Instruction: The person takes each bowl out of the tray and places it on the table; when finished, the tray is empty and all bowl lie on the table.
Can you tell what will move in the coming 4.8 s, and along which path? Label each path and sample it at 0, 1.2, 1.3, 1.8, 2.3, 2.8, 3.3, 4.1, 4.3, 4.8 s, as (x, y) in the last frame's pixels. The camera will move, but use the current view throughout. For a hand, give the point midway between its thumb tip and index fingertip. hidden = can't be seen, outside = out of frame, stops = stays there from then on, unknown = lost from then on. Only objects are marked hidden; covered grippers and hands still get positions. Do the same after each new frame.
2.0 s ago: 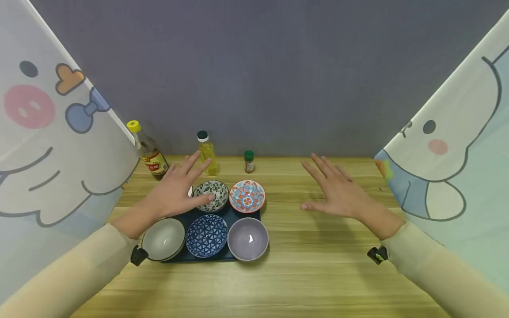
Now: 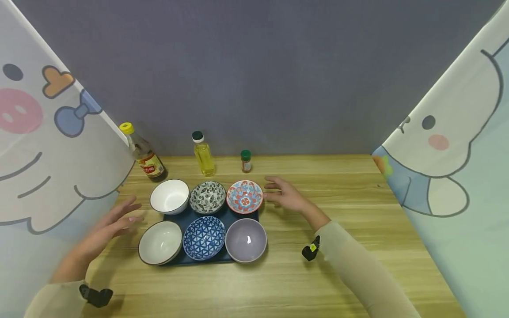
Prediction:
orange and blue floral bowl: (245, 197) (245, 197) (245, 197) (244, 197) (244, 198) (246, 198) (250, 193) (256, 188) (260, 186) (275, 181)
black and white floral bowl: (208, 198) (208, 198) (208, 198) (208, 198) (208, 198) (209, 198) (215, 198) (220, 197) (221, 197) (225, 197)
small white bowl with dark rim: (169, 197) (169, 197) (169, 197) (169, 197) (169, 197) (171, 197) (177, 200) (182, 201) (184, 201) (187, 201)
left hand: (127, 209) (139, 218) (140, 218) (142, 218) (142, 218) (142, 219) (147, 223) (151, 217) (154, 216) (158, 212)
right hand: (264, 188) (259, 195) (258, 195) (258, 195) (257, 194) (259, 194) (264, 191) (271, 185) (276, 181) (292, 178)

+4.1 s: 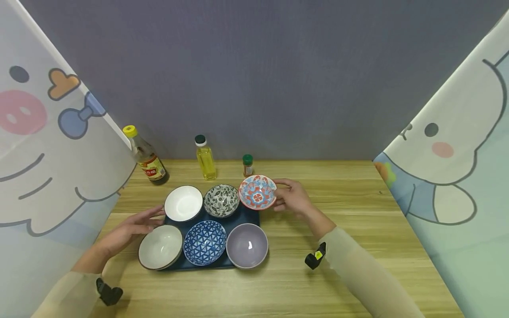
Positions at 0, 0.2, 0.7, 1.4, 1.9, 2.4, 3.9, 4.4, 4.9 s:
orange and blue floral bowl: (258, 193) (262, 190) (277, 186) (311, 185) (332, 187) (350, 191) (375, 202) stops
black and white floral bowl: (222, 201) (223, 201) (226, 201) (227, 201) (227, 201) (235, 201) stops
small white bowl with dark rim: (184, 204) (185, 204) (189, 204) (189, 204) (189, 204) (197, 206) stops
left hand: (152, 220) (155, 219) (159, 215) (159, 210) (162, 209) (166, 209) (159, 218) stops
right hand: (273, 189) (278, 186) (294, 183) (330, 184) (351, 187) (372, 195) (397, 208) stops

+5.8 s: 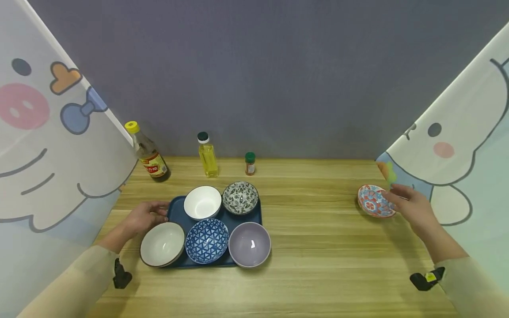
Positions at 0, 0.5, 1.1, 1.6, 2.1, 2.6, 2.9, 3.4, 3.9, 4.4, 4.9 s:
black and white floral bowl: (240, 198) (240, 198) (240, 198) (240, 198) (240, 198) (240, 199) (240, 199) (240, 199) (241, 199) (244, 195) (263, 178)
right hand: (393, 189) (321, 174) (270, 183) (258, 192) (255, 193) (252, 196) (251, 195) (252, 193) (252, 194) (258, 190) (279, 174)

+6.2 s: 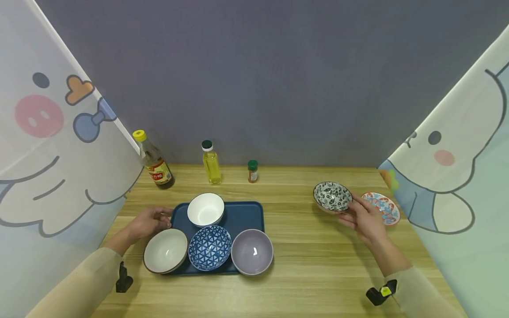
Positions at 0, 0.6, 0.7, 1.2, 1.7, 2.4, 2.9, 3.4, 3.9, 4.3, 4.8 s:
black and white floral bowl: (332, 197) (336, 204) stops
right hand: (356, 201) (359, 210) (359, 210) (360, 211) (358, 218) (364, 211) (327, 186) (271, 184) (237, 187) (221, 195) (215, 201)

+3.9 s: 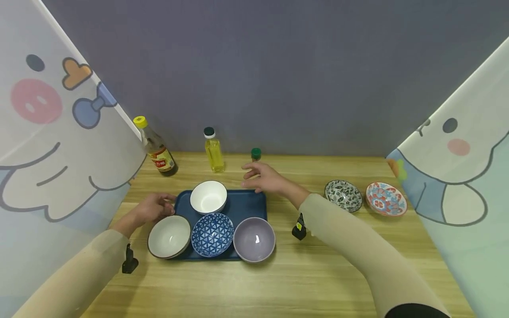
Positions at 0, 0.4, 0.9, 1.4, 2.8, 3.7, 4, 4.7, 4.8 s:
small white bowl with dark rim: (208, 198) (208, 198) (208, 197) (209, 198) (208, 198) (215, 193) (220, 191) (259, 185) (267, 185)
right hand: (239, 176) (223, 184) (218, 190) (217, 196) (218, 193) (226, 187) (232, 184) (273, 179) (281, 181)

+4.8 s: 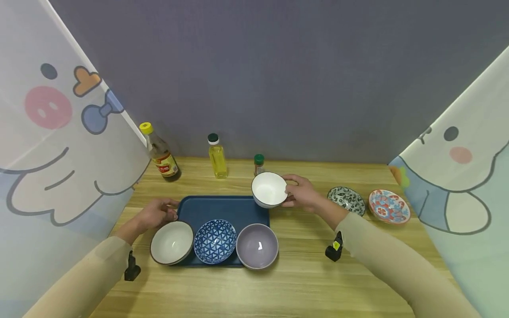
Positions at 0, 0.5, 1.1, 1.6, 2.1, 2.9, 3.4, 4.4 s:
small white bowl with dark rim: (270, 190) (294, 195) (300, 200) stops
right hand: (283, 186) (311, 194) (317, 200) (318, 200) (316, 202) (321, 196) (292, 216) (267, 241)

